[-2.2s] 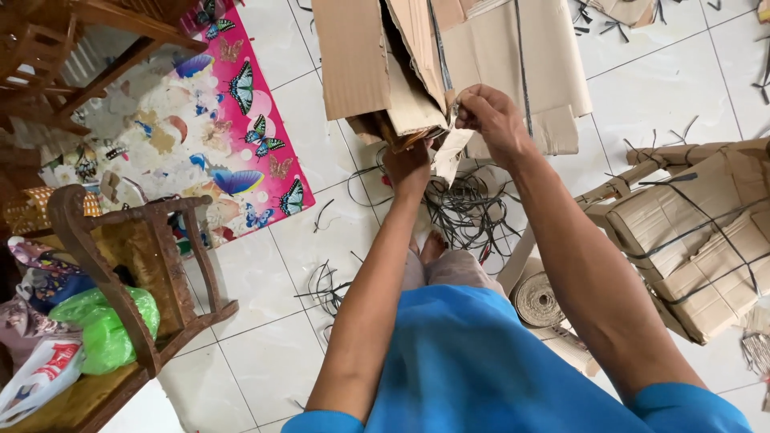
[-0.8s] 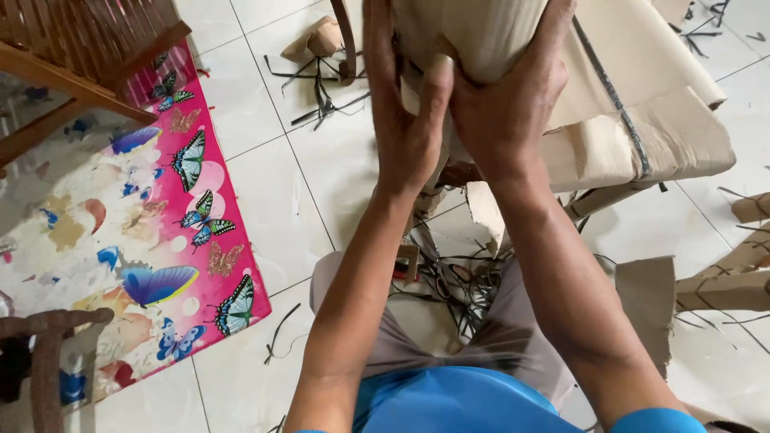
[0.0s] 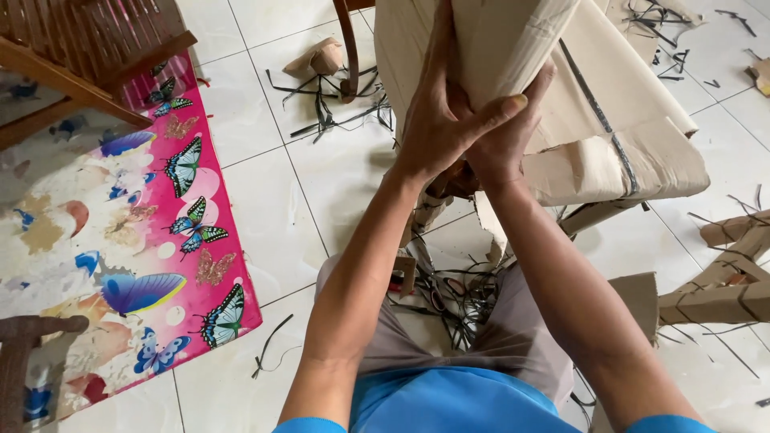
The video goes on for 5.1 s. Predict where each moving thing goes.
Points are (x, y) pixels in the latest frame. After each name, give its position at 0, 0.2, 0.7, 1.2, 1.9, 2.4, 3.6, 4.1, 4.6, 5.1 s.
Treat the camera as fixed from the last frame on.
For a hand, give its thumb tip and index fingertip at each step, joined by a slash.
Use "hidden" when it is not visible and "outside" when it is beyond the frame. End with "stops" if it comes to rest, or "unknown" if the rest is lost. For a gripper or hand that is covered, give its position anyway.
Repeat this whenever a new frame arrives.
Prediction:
torn cardboard scrap with red print: (423, 214) (423, 214) (423, 214) (423, 214) (423, 214) (423, 214) (423, 214) (423, 214) (456, 215) (441, 231)
left hand: (516, 105)/outside (522, 110)/outside (541, 39)/outside (522, 46)/outside (540, 61)/(458, 35) (526, 96)/(452, 49) (515, 95)/(463, 65) (520, 99)/(479, 85) (521, 96)/(458, 59) (497, 148)/(438, 93)
right hand: (456, 85)/(528, 58) (455, 86)/(517, 61) (440, 74)/(507, 30) (466, 132)/(509, 94) (432, 148)/(463, 99) (449, 155)/(472, 105) (499, 165)/(500, 139) (432, 265)/(429, 264) (412, 242)/(410, 250) (435, 272)/(428, 269)

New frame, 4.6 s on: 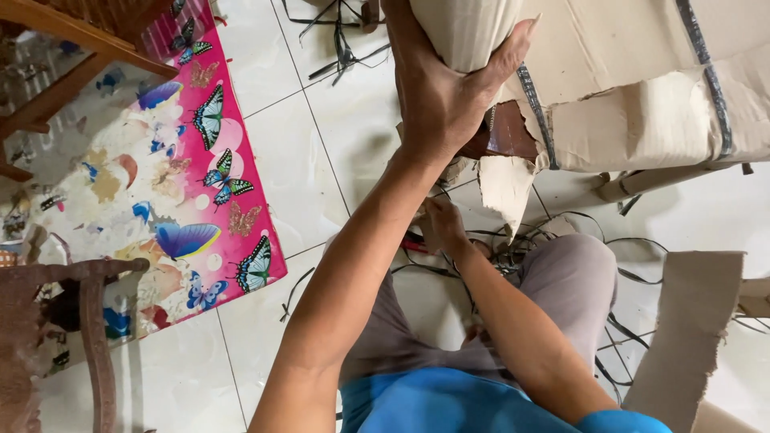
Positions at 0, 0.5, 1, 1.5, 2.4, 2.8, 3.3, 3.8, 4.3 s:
torn cardboard scrap with red print: (431, 204) (435, 237) (427, 218) (396, 220) (396, 227) (399, 208) (470, 249) (465, 255) (455, 276)
left hand: (529, 29)/outside (500, 108)/(404, 34) (412, 226)/(382, 226) (400, 244)/(407, 241) (400, 244)/(411, 240) (413, 253)/(417, 268) (423, 286)/(428, 282) (430, 262)/(434, 245) (421, 262)/(423, 256)
right hand: (428, 203)/(425, 213) (443, 243)/(439, 237) (455, 238)/(456, 228) (409, 281)/(429, 273) (429, 278)/(437, 282) (446, 267)/(455, 258) (460, 249)/(465, 222) (435, 246)/(439, 240) (469, 217)/(464, 223)

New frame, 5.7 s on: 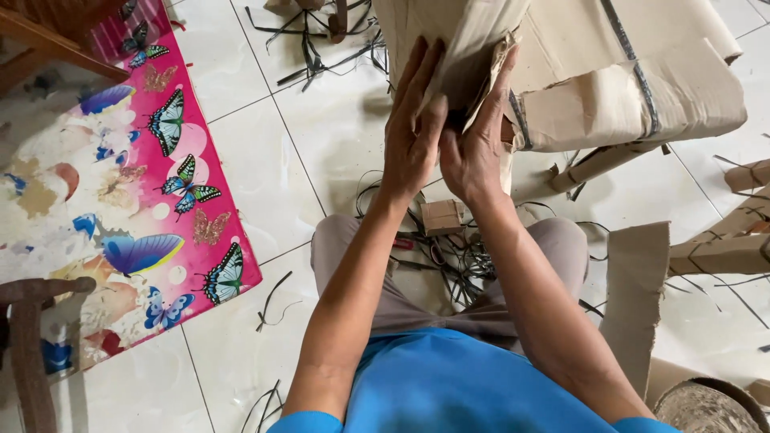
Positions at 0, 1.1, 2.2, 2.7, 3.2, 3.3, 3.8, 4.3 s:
torn cardboard scrap with red print: (487, 82) (474, 60) (474, 56) (476, 58) (477, 59) (474, 62) (470, 62) (464, 63)
left hand: (439, 99)/(440, 50) (524, 78)/(409, 33) (501, 71)/(408, 13) (502, 68)/(414, 11) (502, 71)/(414, 14) (500, 70)/(415, 15) (493, 75)/(412, 20) (491, 66)/(413, 25)
right hand: (448, 112)/(515, 55) (461, 99)/(516, 76) (537, 145)/(549, 128) (475, 163)/(521, 135) (484, 141)/(499, 113) (473, 141)/(490, 107) (477, 131)/(477, 94) (462, 132)/(477, 93)

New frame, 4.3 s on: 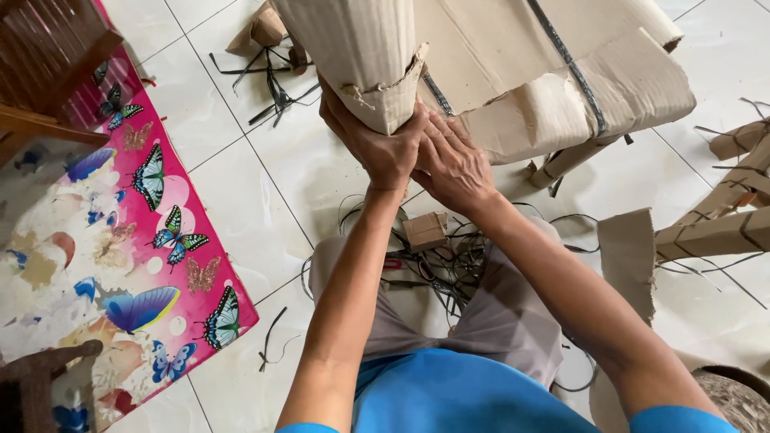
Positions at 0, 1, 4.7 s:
left hand: (415, 99)/(324, 78) (422, 105)/(342, 85) unknown
right hand: (410, 160)/(414, 122) (418, 267)/(422, 272) (401, 314)/(396, 302)

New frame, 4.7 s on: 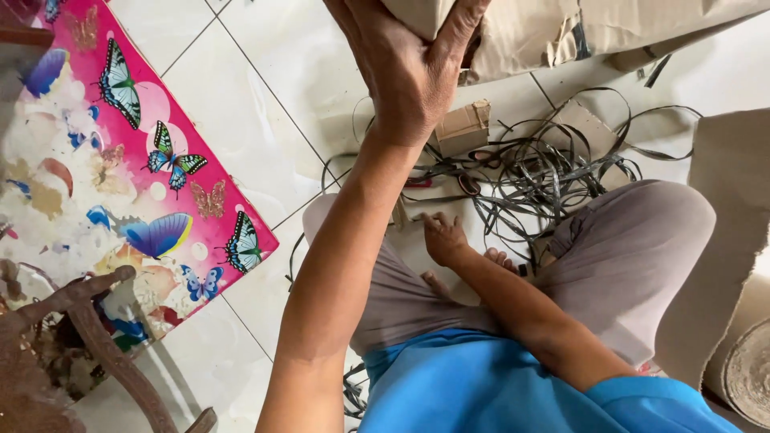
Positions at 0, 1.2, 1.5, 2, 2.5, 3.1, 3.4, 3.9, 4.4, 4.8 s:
black plastic strap: (439, 201) (560, 95) (487, 28) (449, 68) (440, 82) (457, 60) (476, 66) outside (491, 1) (492, 24)
right hand: (433, 240)/(426, 225) (597, 50)/outside (412, 11)/outside (385, 3)/outside (364, 13)/outside outside outside outside (464, 91)/(442, 67) (497, 9)/outside

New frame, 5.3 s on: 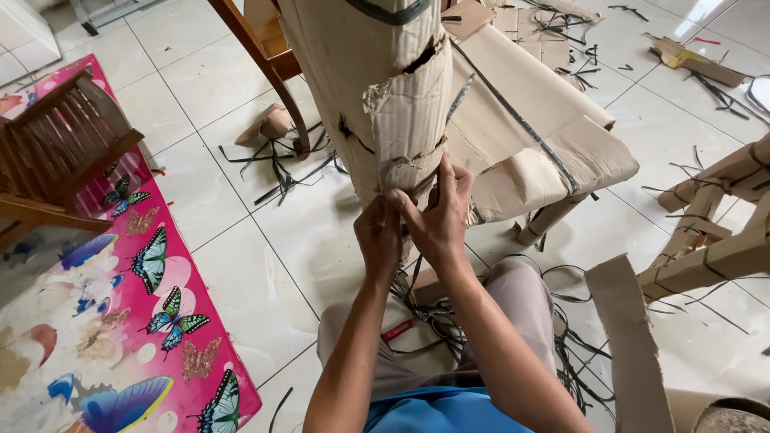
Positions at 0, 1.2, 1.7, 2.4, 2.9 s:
black plastic strap: (431, 198) (434, 269) (451, 267) (435, 247) (435, 158)
left hand: (396, 191)/(409, 211) (393, 203)/(390, 199) (448, 199)/(445, 171) (434, 176)/(363, 147) (427, 175)/(377, 158)
right hand: (390, 195)/(445, 149) (387, 185)/(432, 148) (395, 193)/(423, 150) (407, 197)/(423, 153) (443, 166)/(432, 144)

